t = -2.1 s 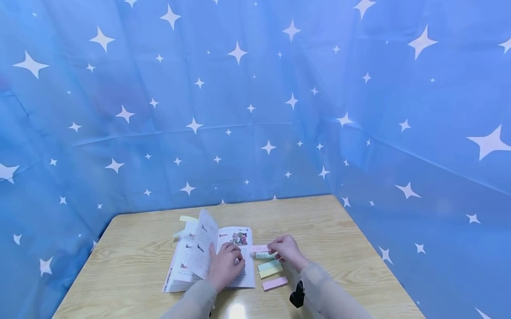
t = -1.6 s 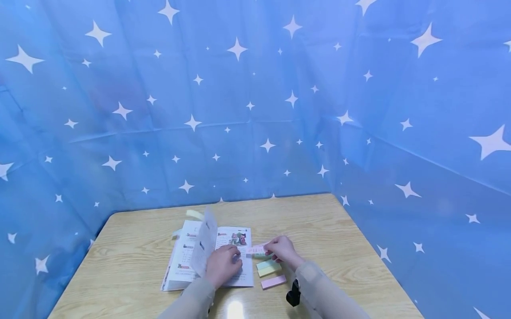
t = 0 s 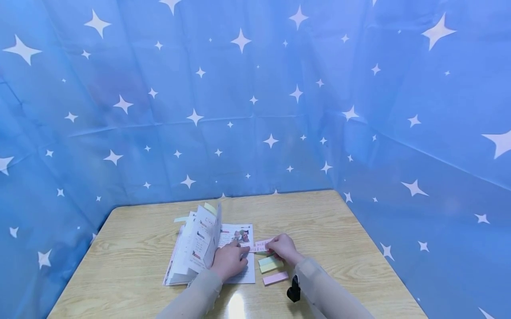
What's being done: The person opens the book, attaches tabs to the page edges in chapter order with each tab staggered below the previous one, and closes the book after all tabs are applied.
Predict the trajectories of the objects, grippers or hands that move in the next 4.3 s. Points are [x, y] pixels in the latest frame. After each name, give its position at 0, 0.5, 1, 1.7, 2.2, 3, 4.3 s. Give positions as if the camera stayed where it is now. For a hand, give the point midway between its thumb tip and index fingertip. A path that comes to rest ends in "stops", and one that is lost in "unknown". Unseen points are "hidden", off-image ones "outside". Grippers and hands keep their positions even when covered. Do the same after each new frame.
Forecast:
right hand: [273, 249] [273, 248] [272, 247] [266, 264] [261, 292] [262, 294] [265, 297]

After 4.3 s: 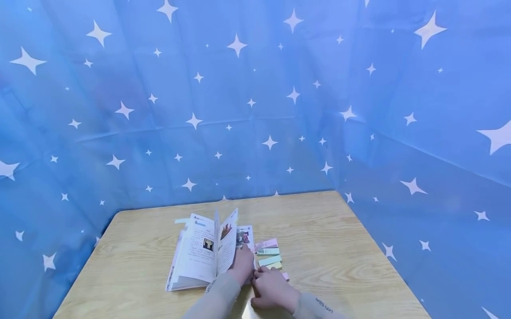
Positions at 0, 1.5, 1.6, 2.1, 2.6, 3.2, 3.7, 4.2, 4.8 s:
left hand: [256, 260] [251, 270] [251, 269] [251, 266] [251, 260] [251, 264] [252, 261] [249, 271] [250, 271]
right hand: [264, 298] [266, 271] [266, 273] [263, 286] [260, 286] [256, 287] [259, 289] [259, 282] [259, 281]

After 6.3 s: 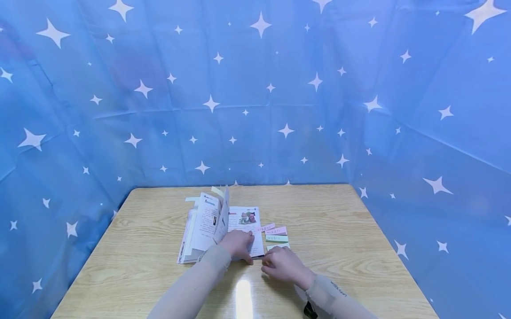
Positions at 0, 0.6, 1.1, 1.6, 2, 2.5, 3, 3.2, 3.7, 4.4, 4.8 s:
left hand: [259, 254] [260, 253] [260, 252] [256, 248] [256, 243] stops
right hand: [268, 268] [269, 269] [276, 236] [280, 225] [279, 225] [281, 225] stops

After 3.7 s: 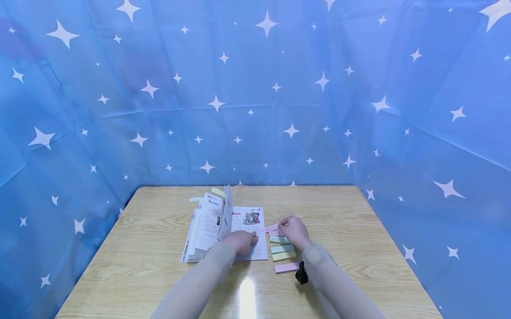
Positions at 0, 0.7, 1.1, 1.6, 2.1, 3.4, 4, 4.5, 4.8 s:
right hand: [285, 227] [287, 226] [288, 226] [287, 226] [290, 227] [281, 249] [290, 246] [274, 257] [266, 269]

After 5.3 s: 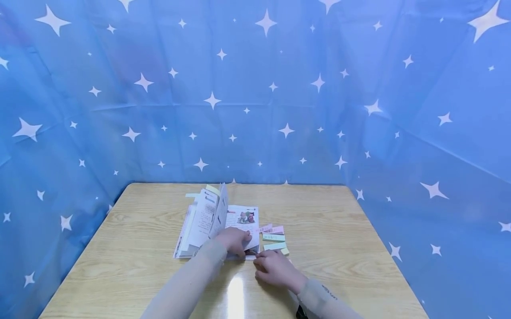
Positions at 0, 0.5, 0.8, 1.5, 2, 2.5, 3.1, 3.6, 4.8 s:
pink sticky tab: [264, 228] [264, 228] [267, 222] [221, 215] [185, 210] [185, 221] stops
left hand: [254, 249] [254, 247] [259, 234] [252, 245] [238, 243] [237, 228] [235, 225] [223, 224] [226, 225]
right hand: [261, 269] [259, 266] [256, 266] [258, 269] [256, 267] [256, 265] [256, 264] [241, 254] [229, 240]

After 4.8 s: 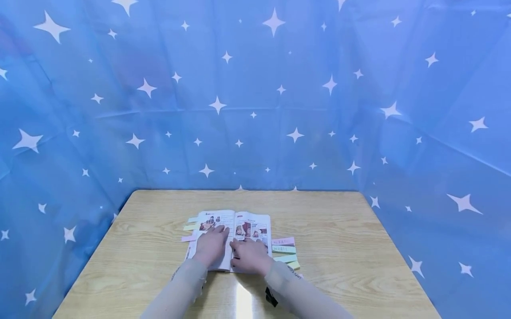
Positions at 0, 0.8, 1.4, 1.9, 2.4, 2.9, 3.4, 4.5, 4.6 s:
left hand: [232, 235] [234, 234] [233, 235] [234, 235] [233, 236] [237, 240] [262, 238] [279, 243] [279, 243]
right hand: [236, 252] [236, 241] [236, 234] [237, 235] [234, 251] [234, 266] [257, 266] [301, 244] [301, 245]

